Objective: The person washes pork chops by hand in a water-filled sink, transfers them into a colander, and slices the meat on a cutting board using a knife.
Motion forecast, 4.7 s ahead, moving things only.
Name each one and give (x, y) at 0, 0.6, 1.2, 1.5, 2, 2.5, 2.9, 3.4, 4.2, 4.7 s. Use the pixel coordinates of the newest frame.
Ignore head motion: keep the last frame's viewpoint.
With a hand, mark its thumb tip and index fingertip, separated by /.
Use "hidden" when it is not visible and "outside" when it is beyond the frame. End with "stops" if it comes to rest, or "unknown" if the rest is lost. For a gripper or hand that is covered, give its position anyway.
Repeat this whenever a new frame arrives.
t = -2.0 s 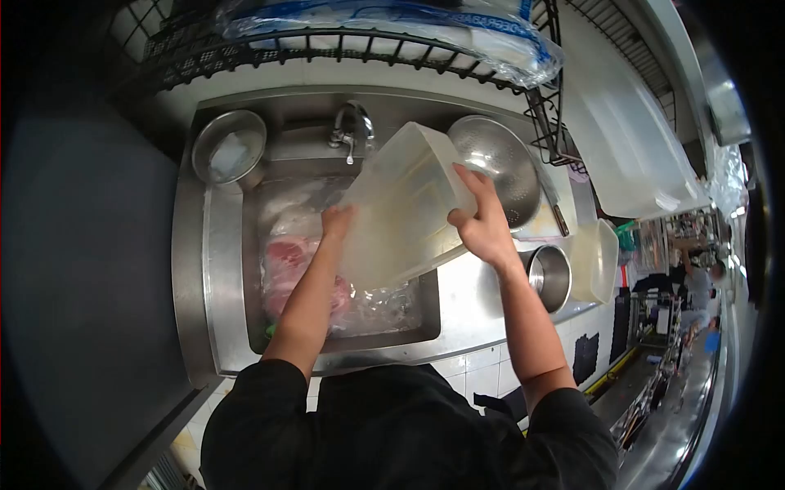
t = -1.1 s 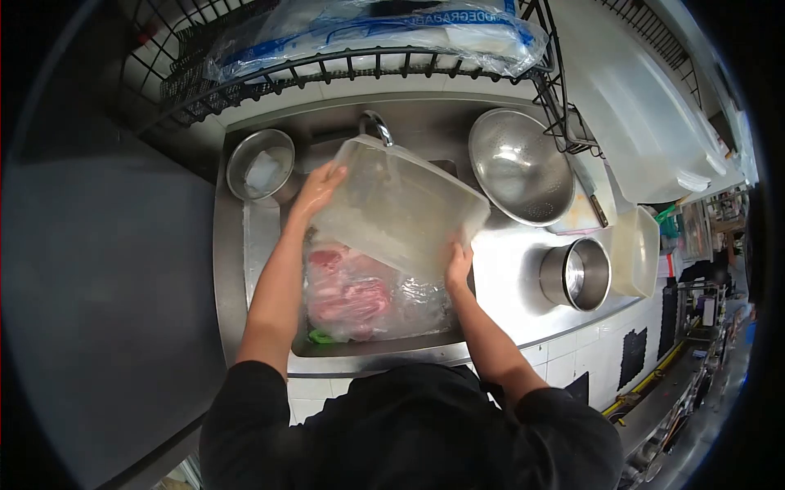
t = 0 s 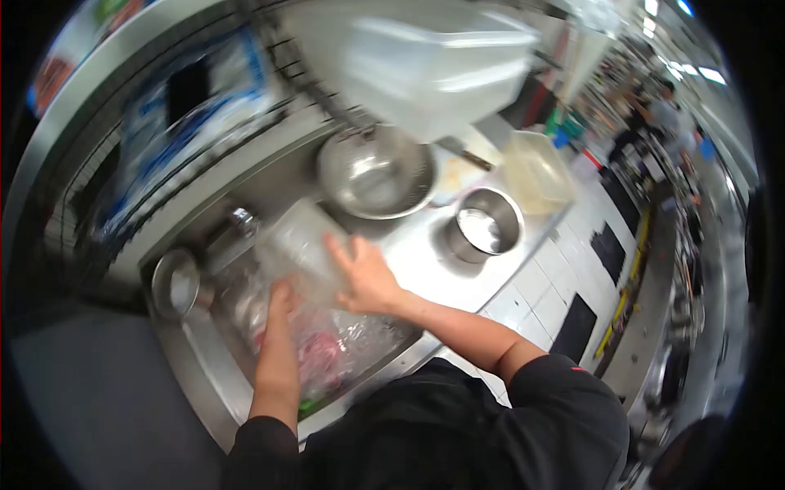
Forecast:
translucent plastic tub: (304, 251) (337, 275) (389, 371) (381, 382) (406, 392) (470, 486) outside outside stops
translucent plastic tub: (537, 171) (537, 171) (544, 149) (533, 166) (508, 285) (421, 466) (432, 474) (429, 485) outside outside
left hand: (296, 277)/(299, 272) (296, 268)/(285, 257) (384, 411)/(381, 380) (379, 458)/(355, 457) (400, 438)/(391, 433) (488, 467)/(485, 465) (515, 484)/(513, 483) (476, 482)/(476, 478) outside outside
right hand: (342, 289)/(329, 231) (486, 258)/(487, 221) (575, 177)/(573, 177) (571, 191)/(565, 189) (599, 285)/(595, 274) (480, 487)/(475, 469) outside/(456, 485) outside outside (421, 468)/(418, 462)

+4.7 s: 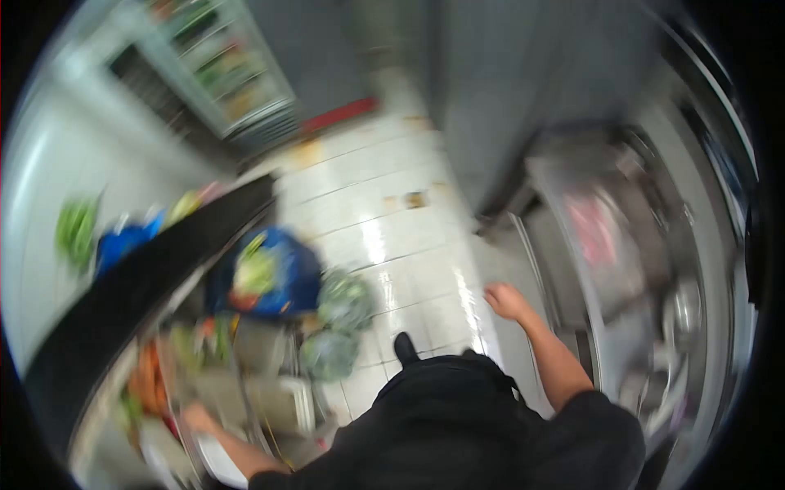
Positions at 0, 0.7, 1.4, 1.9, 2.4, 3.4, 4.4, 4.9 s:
large bag of pork: (591, 228) (587, 235) (598, 237) (598, 237) (596, 243) (620, 237) (609, 237) (629, 237)
chrome faucet: (672, 216) (672, 216) (656, 209) (675, 215) stops
left hand: (193, 399)/(192, 406) (611, 256)/(607, 261) (651, 236)/(646, 234) (631, 247)/(625, 244) (589, 243)/(589, 240) (576, 248)/(588, 248) (577, 297)/(578, 285) (593, 294)/(591, 284)
right hand: (485, 293)/(487, 294) (616, 330)/(629, 335) (612, 319)/(631, 336) unknown

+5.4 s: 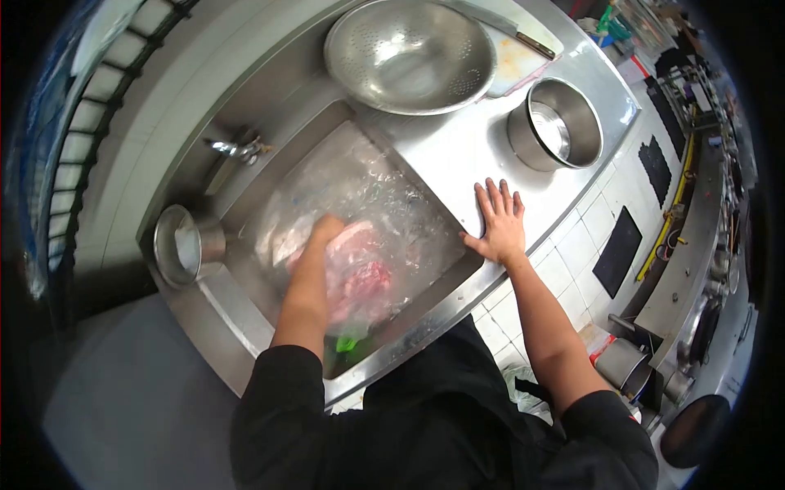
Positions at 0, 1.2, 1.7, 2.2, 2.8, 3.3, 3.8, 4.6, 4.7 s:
large bag of pork: (356, 276) (318, 261) stops
small white drain plug: hidden hidden (334, 234) (451, 146) stops
clear plastic bag: (334, 178) (334, 178) (334, 178) (342, 186) (335, 189) (298, 204) (321, 239) (358, 287) (359, 281)
stack of sliced pork chops: hidden hidden hidden hidden hidden (345, 250) (351, 296) (355, 321) (356, 322)
left hand: (341, 222)/(337, 223) (341, 246)/(338, 243) (334, 216)/(337, 221) (364, 185)/(342, 160) (323, 204)/(319, 194) (262, 187)/(256, 187) (296, 240)/(307, 246) (329, 325)/(320, 314) (325, 326)/(320, 318)
right hand: (466, 234)/(479, 181) (467, 234)/(480, 183) (466, 234)/(480, 181) (467, 234)/(480, 182) (467, 234)/(481, 182) (467, 236)/(483, 184) (342, 262)/(333, 249) (360, 310)/(368, 294) (360, 299)/(369, 287)

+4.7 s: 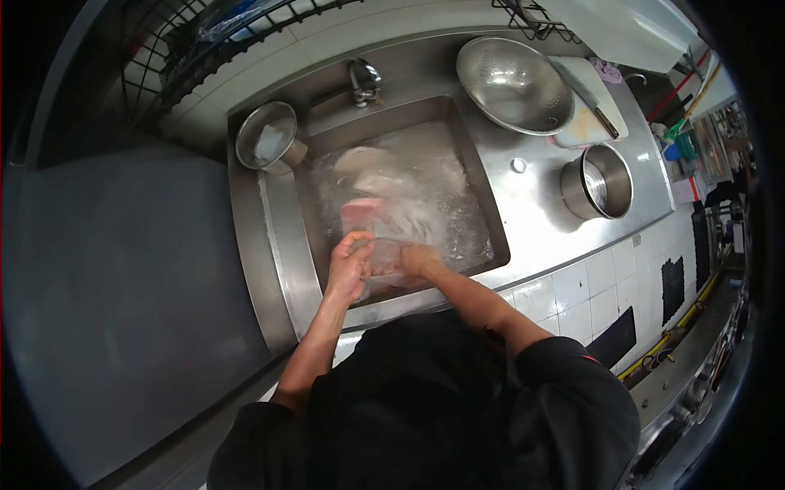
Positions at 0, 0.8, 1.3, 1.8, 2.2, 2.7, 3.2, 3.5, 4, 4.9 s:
clear plastic bag: (399, 239) (435, 189) (450, 191) (450, 191) (450, 191) (450, 191) (450, 191) (450, 191) hidden hidden
stack of sliced pork chops: (386, 263) (382, 269) (377, 274) (386, 264) (413, 204) (522, 90) (514, 126) (517, 141) (533, 166) (529, 152)
steel colander: (515, 86) (515, 86) (515, 86) (515, 86) (515, 86) (515, 86) (515, 110) (512, 128) (514, 140) (515, 148)
left hand: (370, 242)/(370, 234) (361, 269)/(348, 260) (371, 250)/(364, 253) (372, 252)/(380, 253) (390, 194)/(394, 188) (507, 67)/(509, 68) (502, 116)/(496, 112) (503, 131)/(497, 126) (519, 154)/(516, 152) (516, 143)/(508, 135)
right hand: (393, 254)/(403, 250) (448, 144)/(453, 150) (385, 259)/(388, 248) (388, 240)/(394, 230) (429, 202)/(433, 179) (544, 76)/(539, 64) (525, 104)/(508, 98) (533, 120)/(514, 117) (540, 143)/(527, 146) (536, 130)/(521, 132)

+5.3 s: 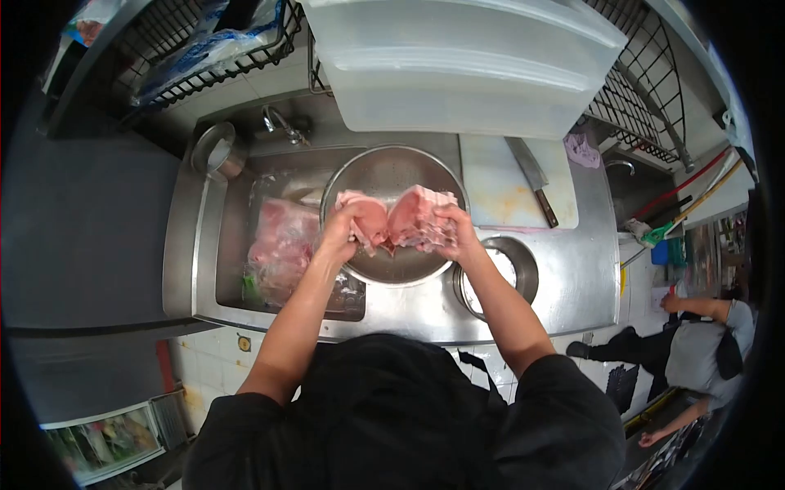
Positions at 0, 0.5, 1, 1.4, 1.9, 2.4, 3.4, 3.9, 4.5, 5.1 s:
stack of sliced pork chops: (420, 218) (433, 211) (429, 213) (416, 220) (408, 217) (329, 201) (277, 164) (291, 176) (284, 171) (286, 162)
raw pork chop portion: (364, 218) hidden hidden hidden hidden (410, 218) stops
left hand: (366, 207)/(369, 193) (427, 231)/(409, 172) (428, 223)/(419, 177) (415, 218)/(406, 182) (398, 202)/(399, 180) (298, 120)/(302, 122) (267, 161)/(270, 141) (283, 157)/(298, 156) (273, 148)/(288, 148) (279, 148)/(292, 146)
right hand: (434, 209)/(419, 204) (450, 194)/(429, 190) (442, 186)/(419, 182) (429, 190)/(405, 193) (422, 188)/(399, 189) (346, 176)/(327, 181) (275, 156)/(282, 144) (293, 161)/(292, 146) (282, 157)/(284, 150) (289, 142)/(292, 138)

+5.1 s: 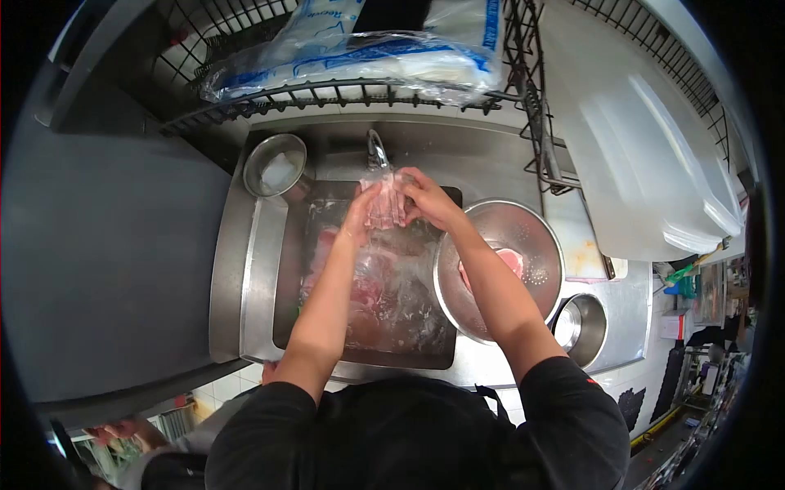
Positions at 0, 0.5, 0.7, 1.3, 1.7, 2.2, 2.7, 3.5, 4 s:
stack of sliced pork chops: (385, 201) (492, 263) (508, 282) (522, 298) (518, 289) (518, 288) (495, 289) (494, 294) (494, 296)
left hand: (377, 184)/(387, 181) (481, 238)/(482, 226) (495, 257)/(509, 253) (512, 281)/(517, 270) (512, 282)/(495, 263) (516, 281)/(521, 267) (508, 273)/(486, 264) (507, 293)/(475, 266) (402, 257)/(405, 253)
right hand: (398, 181)/(394, 174) (517, 263)/(508, 224) (528, 278)/(517, 240) (534, 287)/(527, 265) (527, 274)/(521, 255) (524, 265)/(518, 253) (507, 265)/(496, 268) (498, 280)/(490, 264) (508, 285)/(495, 270)

